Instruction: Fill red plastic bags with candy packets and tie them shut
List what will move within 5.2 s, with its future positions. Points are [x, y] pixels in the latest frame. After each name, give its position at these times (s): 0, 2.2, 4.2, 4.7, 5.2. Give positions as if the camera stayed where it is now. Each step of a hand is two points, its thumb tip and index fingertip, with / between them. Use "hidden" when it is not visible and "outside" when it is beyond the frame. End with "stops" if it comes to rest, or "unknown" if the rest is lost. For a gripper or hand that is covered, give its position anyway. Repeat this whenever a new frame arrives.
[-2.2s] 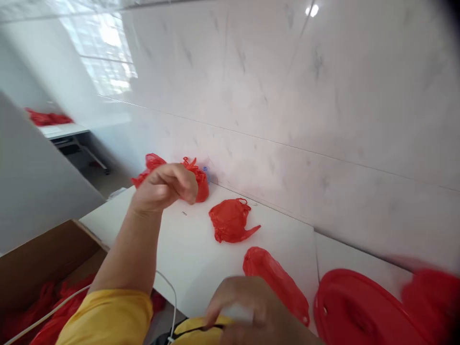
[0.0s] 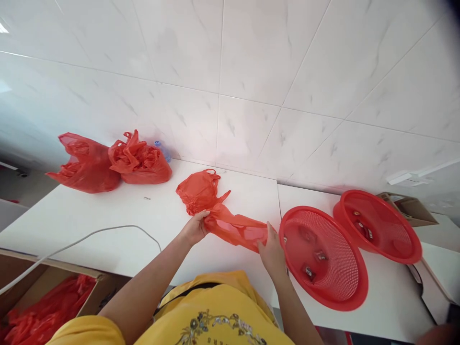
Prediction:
red plastic bag: [236, 230] [239, 242] [240, 232] [244, 216] [235, 209]
small dark red candy packets: [315, 264] [322, 249] [235, 230] [236, 220] [236, 209]
red and white candy packets: [308, 236] [308, 236] hidden hidden [257, 214]
left hand: [211, 213]/[213, 213] [214, 219]/[216, 218] [218, 204]/[217, 201] [225, 190]/[225, 187] [215, 196]/[219, 191]
right hand: [260, 238]/[268, 221] [312, 246]/[313, 247] unknown

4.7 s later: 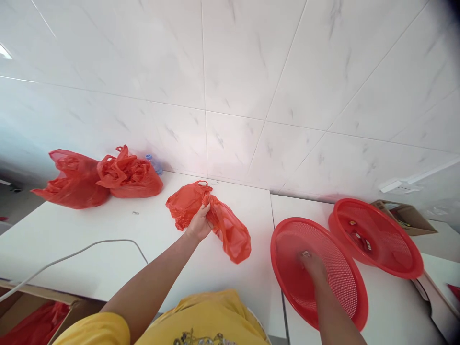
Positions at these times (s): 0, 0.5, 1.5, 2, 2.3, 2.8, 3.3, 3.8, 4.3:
red plastic bag: [230, 231] [221, 224] [215, 225] [214, 226] [215, 219] [221, 218] [222, 224] [222, 225] [220, 227]
small dark red candy packets: [220, 236] [221, 225] [217, 225] [216, 226] [215, 223] hidden hidden hidden hidden
red and white candy packets: hidden [246, 228] [222, 228] [221, 228] hidden hidden hidden hidden hidden
left hand: [211, 205]/[212, 201] [200, 211]/[205, 205] [190, 216]/[195, 211] [192, 225]/[191, 217] [190, 212]/[189, 205] [189, 198]/[193, 196] [210, 202]/[211, 201] [220, 215]/[221, 211] [215, 208]/[214, 211]

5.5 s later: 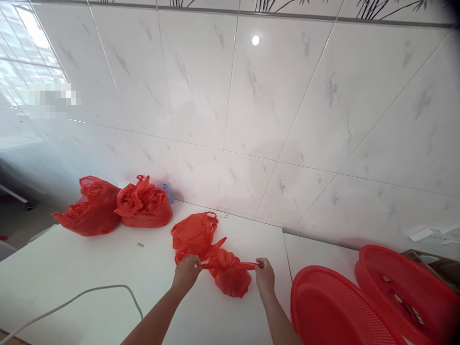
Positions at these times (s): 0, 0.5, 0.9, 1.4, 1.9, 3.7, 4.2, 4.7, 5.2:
red plastic bag: [231, 274] [235, 277] [234, 268] [220, 264] [200, 256] hidden hidden outside outside
left hand: [198, 267]/[200, 267] [226, 283]/[230, 254] [221, 262]/[225, 264] [204, 261]/[208, 261] [186, 256]/[185, 254] unknown
right hand: [260, 266]/[257, 260] [257, 313]/[261, 298] unknown

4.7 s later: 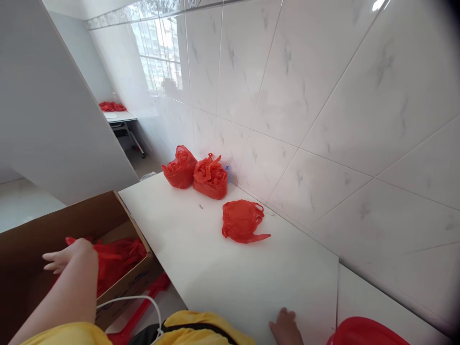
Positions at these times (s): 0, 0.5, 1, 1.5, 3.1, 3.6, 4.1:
left hand: [99, 224]/[79, 225] [213, 263]/[217, 263] [174, 311]/[162, 312] [158, 330]/[169, 323] [129, 304]/[127, 302] [117, 338]/[128, 333] outside
right hand: [275, 324]/[285, 310] [247, 305]/[249, 291] [213, 331]/[204, 324] [212, 333]/[204, 328] [195, 331]/[186, 316] [188, 323]/[184, 290] [181, 339]/[174, 306]

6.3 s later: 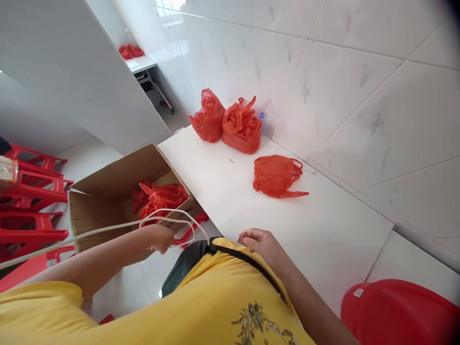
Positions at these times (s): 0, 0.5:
right hand: [242, 238]/[238, 240] [211, 265]/[206, 257]

